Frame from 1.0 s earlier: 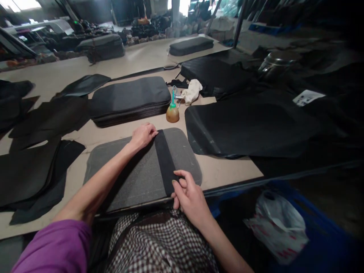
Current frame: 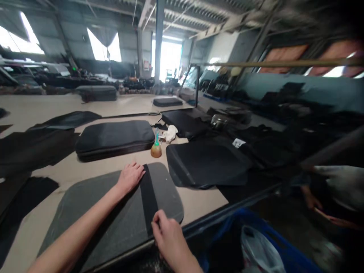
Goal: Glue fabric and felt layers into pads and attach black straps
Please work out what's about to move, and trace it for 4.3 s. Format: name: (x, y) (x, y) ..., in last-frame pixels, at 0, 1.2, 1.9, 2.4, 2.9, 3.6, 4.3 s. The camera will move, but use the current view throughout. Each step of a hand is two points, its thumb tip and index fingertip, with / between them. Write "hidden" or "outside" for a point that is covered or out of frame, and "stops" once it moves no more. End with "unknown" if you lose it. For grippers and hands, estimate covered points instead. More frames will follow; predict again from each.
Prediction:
black strap: hidden hidden hidden hidden outside (96, 272) (98, 251)
left hand: (146, 170)/(143, 171) (89, 199)/(96, 193) (30, 195)/(38, 196) (32, 197)/(27, 205) outside (101, 241)/(110, 230) (93, 228)/(104, 222)
right hand: (157, 221)/(154, 222) (137, 234)/(137, 241) (101, 262)/(98, 268) unknown

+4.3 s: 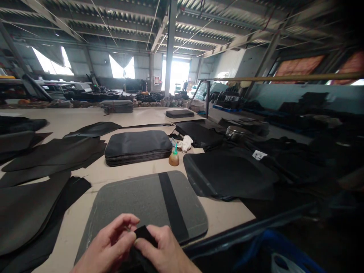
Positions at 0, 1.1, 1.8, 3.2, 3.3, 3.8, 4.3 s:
black strap: (143, 246) (122, 216) (121, 214) (119, 219) (120, 217) (124, 222) (124, 222)
left hand: (134, 226)/(137, 225) (124, 181)/(123, 183) (126, 180)/(126, 179) (127, 190)/(124, 186) (127, 190)/(125, 187) (125, 191)/(125, 187) (160, 185)/(161, 181)
right hand: (135, 239)/(144, 254) (126, 235)/(126, 236) (122, 237)/(124, 236) (120, 254)/(118, 259) (120, 253)/(118, 258) (133, 251)/(137, 252) (213, 195)/(202, 182)

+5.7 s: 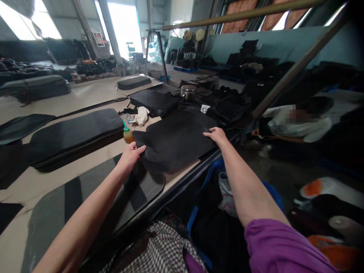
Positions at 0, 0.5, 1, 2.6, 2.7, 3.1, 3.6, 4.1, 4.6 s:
black fabric sheet with printed lettering: (173, 141) (139, 155) (103, 192) (114, 191) (114, 191) (115, 195) (110, 198) (112, 197) (112, 197)
left hand: (150, 146)/(145, 146) (84, 179)/(86, 173) (24, 229)/(21, 234) (37, 233)/(31, 231) (37, 232)/(31, 231) (37, 234)/(30, 232) (34, 236)/(25, 224) outside/(20, 222) (65, 206)/(59, 192)
right hand: (202, 132)/(208, 130) (182, 139)/(185, 138) (146, 165)/(151, 165) (150, 173)/(156, 171) stops

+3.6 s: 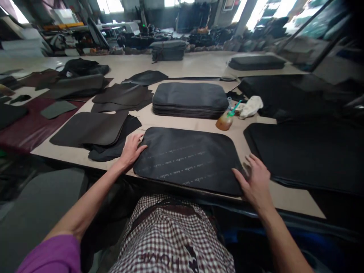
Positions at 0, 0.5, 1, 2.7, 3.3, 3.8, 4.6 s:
dark felt sheet: (90, 127) (90, 127) (90, 127) (88, 127) (89, 121) (124, 133) (188, 155)
left hand: (146, 145)/(146, 136) (139, 133)/(144, 133) (161, 142)/(160, 130) (123, 132)/(114, 126) (103, 114)/(103, 111) unknown

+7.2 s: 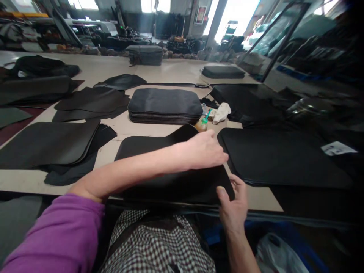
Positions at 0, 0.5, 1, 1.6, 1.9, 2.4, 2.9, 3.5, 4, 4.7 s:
dark felt sheet: (171, 171) (205, 75) (174, 104) (164, 165) (165, 167) (167, 169) (163, 171) stops
glue bottle with green nozzle: (202, 125) (202, 125) (202, 125) (202, 125) (202, 125) (202, 125) (200, 124) (197, 122) (153, 150) (128, 173)
right hand: (214, 185)/(224, 178) (193, 194)/(202, 177) (238, 155)/(235, 152) (205, 161)/(209, 155) (207, 163)/(212, 155) (210, 161)/(216, 151) unknown

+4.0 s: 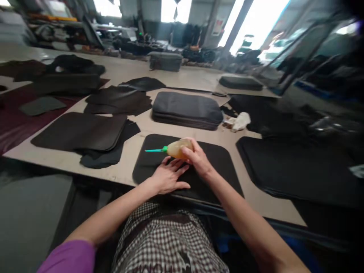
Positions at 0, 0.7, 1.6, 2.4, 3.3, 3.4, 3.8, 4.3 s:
glue bottle with green nozzle: (179, 149) (157, 166) (167, 137) (252, 154) (294, 221) (289, 221) (226, 202) (164, 182)
left hand: (188, 188)/(189, 166) (188, 188)/(186, 166) (188, 186)/(187, 166) (185, 185)/(188, 168) (184, 184)/(187, 168) (184, 183)/(187, 169) (174, 155)/(179, 153) (169, 144)/(177, 150)
right hand: (179, 149)/(179, 143) (155, 173)/(153, 157) (163, 140)/(165, 129) (247, 157)/(256, 147) (297, 226)/(299, 209) (293, 228)/(295, 211) (227, 207)/(230, 192) (159, 187)/(165, 174)

